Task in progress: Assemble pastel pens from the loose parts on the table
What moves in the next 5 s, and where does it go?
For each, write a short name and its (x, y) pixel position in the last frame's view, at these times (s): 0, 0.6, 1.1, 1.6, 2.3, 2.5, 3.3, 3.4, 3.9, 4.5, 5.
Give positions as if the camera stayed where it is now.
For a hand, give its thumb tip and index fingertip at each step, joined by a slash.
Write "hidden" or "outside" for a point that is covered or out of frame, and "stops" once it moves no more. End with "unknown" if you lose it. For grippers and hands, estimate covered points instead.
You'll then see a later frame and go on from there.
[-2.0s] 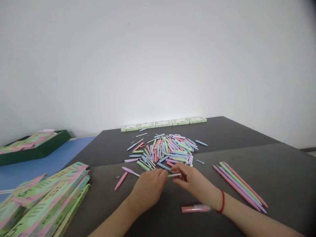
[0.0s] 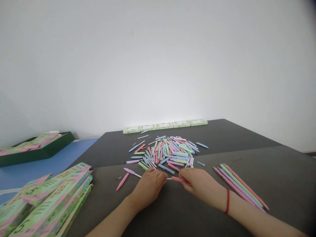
pink pen upper barrel with clip: (181, 180) (178, 183) (178, 185) (177, 188) (179, 188) (179, 184) (175, 182) (175, 182) (176, 183) (180, 178) (179, 173)
pink pen lower barrel: hidden (167, 183) (167, 184) (168, 187) (168, 185) (168, 184) (164, 182) (164, 183) (164, 181) (164, 178) (162, 175)
left hand: (166, 181)/(168, 183) (169, 185)/(169, 185) (171, 187)/(169, 187) (174, 191)/(170, 189) (171, 186)/(173, 180) (172, 186)/(171, 181) (168, 187)/(166, 183) (166, 184)/(164, 187) (168, 182)/(166, 184) (165, 180)/(165, 181) (163, 176)/(163, 176)
right hand: (182, 180)/(183, 184) (176, 181)/(178, 185) (181, 184)/(180, 189) (178, 188)/(181, 190) (177, 182)/(181, 193) (177, 187)/(182, 186) (176, 182)/(181, 185) (176, 181)/(181, 186) (177, 181)/(182, 191) (183, 184)/(181, 177) (182, 178)/(179, 172)

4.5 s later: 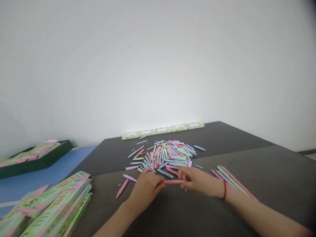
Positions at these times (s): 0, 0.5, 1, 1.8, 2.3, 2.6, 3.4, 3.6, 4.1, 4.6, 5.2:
pink pen upper barrel with clip: (178, 182) (176, 177) (176, 177) (173, 170) (191, 176) (196, 172) (195, 172) (194, 170) (194, 176) (191, 175) (177, 174)
pink pen lower barrel: (163, 183) (161, 180) (161, 179) (161, 179) (196, 203) (194, 197) (193, 198) (195, 197) (191, 202) (189, 205) (176, 192)
left hand: (164, 185)/(164, 186) (162, 181)/(162, 181) (163, 181)/(162, 182) (166, 182)/(164, 187) (165, 174)/(171, 187) (163, 174)/(169, 187) (162, 173)/(169, 187) (163, 174)/(168, 187) (177, 190)/(180, 196) (180, 194)/(184, 194) (179, 193)/(182, 193)
right hand: (182, 188)/(180, 182) (181, 182)/(177, 176) (178, 178)/(180, 179) (175, 173)/(173, 175) (188, 156)/(190, 169) (193, 154)/(199, 169) (194, 155)/(199, 169) (192, 154)/(195, 165) (192, 158)/(197, 175) (189, 161)/(193, 178) (173, 177)/(169, 179)

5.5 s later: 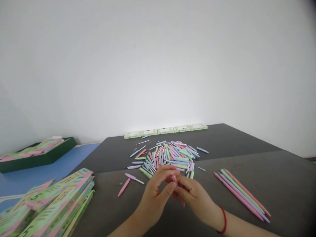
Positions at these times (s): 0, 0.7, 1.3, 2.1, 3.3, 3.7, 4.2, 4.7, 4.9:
pink pen upper barrel with clip: (175, 182) (142, 175) (148, 176) (152, 174) (151, 175) (153, 175) (158, 176) (151, 180) (152, 178)
pink pen lower barrel: (182, 200) (160, 192) (165, 191) (170, 184) (170, 183) (171, 184) (172, 190) (164, 191) (164, 191)
left hand: (174, 183)/(178, 174) (139, 162)/(137, 171) (142, 163)/(142, 171) (145, 165)/(146, 172) (152, 169)/(163, 171) (156, 171)/(165, 173) (154, 167)/(164, 168) (149, 170)/(151, 175) (149, 168)/(151, 174)
right hand: (172, 186)/(173, 194) (169, 201)/(168, 197) (169, 200)/(171, 202) (175, 180)/(176, 199) (175, 183)/(176, 196) (175, 186)/(176, 199) (174, 191)/(177, 199) (166, 193)/(170, 202) (165, 194)/(169, 201)

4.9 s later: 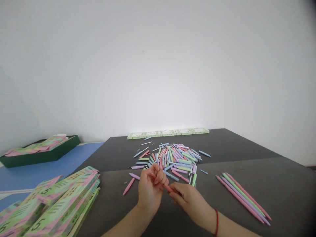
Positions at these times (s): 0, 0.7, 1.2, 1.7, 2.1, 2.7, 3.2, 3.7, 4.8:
pink pen upper barrel with clip: (158, 178) (158, 175) (160, 176) (161, 176) (184, 182) (217, 181) stops
pink pen lower barrel: (170, 190) (174, 186) (174, 186) (172, 189) (195, 194) (216, 199) (234, 204) stops
blue pen upper barrel with clip: hidden hidden hidden hidden (170, 175) (170, 175) (170, 175) (169, 175) (160, 170)
left hand: (155, 168)/(157, 173) (159, 168)/(163, 166) (163, 171)/(165, 169) (163, 170)/(167, 170) (155, 167)/(155, 161) (156, 168)/(159, 162) (153, 167)/(157, 164) (156, 168)/(160, 166) (160, 169)/(161, 168)
right hand: (169, 193)/(173, 201) (174, 190)/(175, 194) (174, 188)/(175, 198) (172, 192)/(172, 201) (195, 193)/(201, 205) (219, 192)/(219, 185) (177, 181)/(176, 178) (178, 176)/(175, 173) (171, 183)/(168, 181)

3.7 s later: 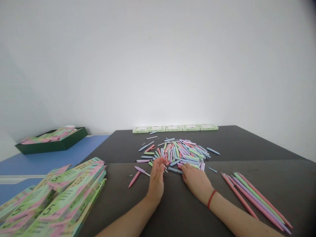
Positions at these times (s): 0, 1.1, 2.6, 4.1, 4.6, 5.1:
blue pen upper barrel with clip: (175, 170) (166, 165) (173, 171) (187, 198) (190, 205) (190, 205)
left hand: (162, 163)/(166, 160) (166, 164)/(167, 163) (173, 173)/(175, 171) (182, 204)/(182, 197) (174, 181)/(176, 185) (168, 172)/(169, 172)
right hand: (185, 172)/(181, 169) (177, 178)/(174, 177) (176, 182)/(172, 184) (192, 169)/(193, 170) (174, 164)/(170, 162) (176, 157)/(176, 156)

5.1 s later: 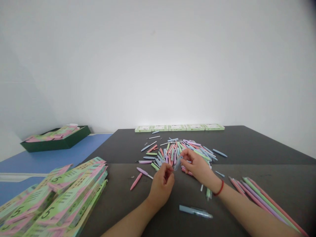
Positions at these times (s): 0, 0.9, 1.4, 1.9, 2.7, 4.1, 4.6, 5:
light blue pen barrel piece: (178, 162) (185, 174) (181, 171) stops
blue pen lower barrel: hidden hidden hidden hidden (181, 184) (175, 184) (176, 176) (179, 180)
small metal pen spring: hidden hidden hidden hidden hidden (186, 184) (188, 176) (187, 183)
left hand: (171, 175)/(173, 175) (175, 181)/(177, 172) (173, 181)/(178, 182) (173, 181)/(178, 185) (179, 186)/(184, 184) (180, 183)/(181, 186) (172, 179)/(176, 177) (175, 183)/(178, 183)
right hand: (180, 160)/(181, 158) (192, 169)/(191, 171) (175, 158)/(175, 159) unknown

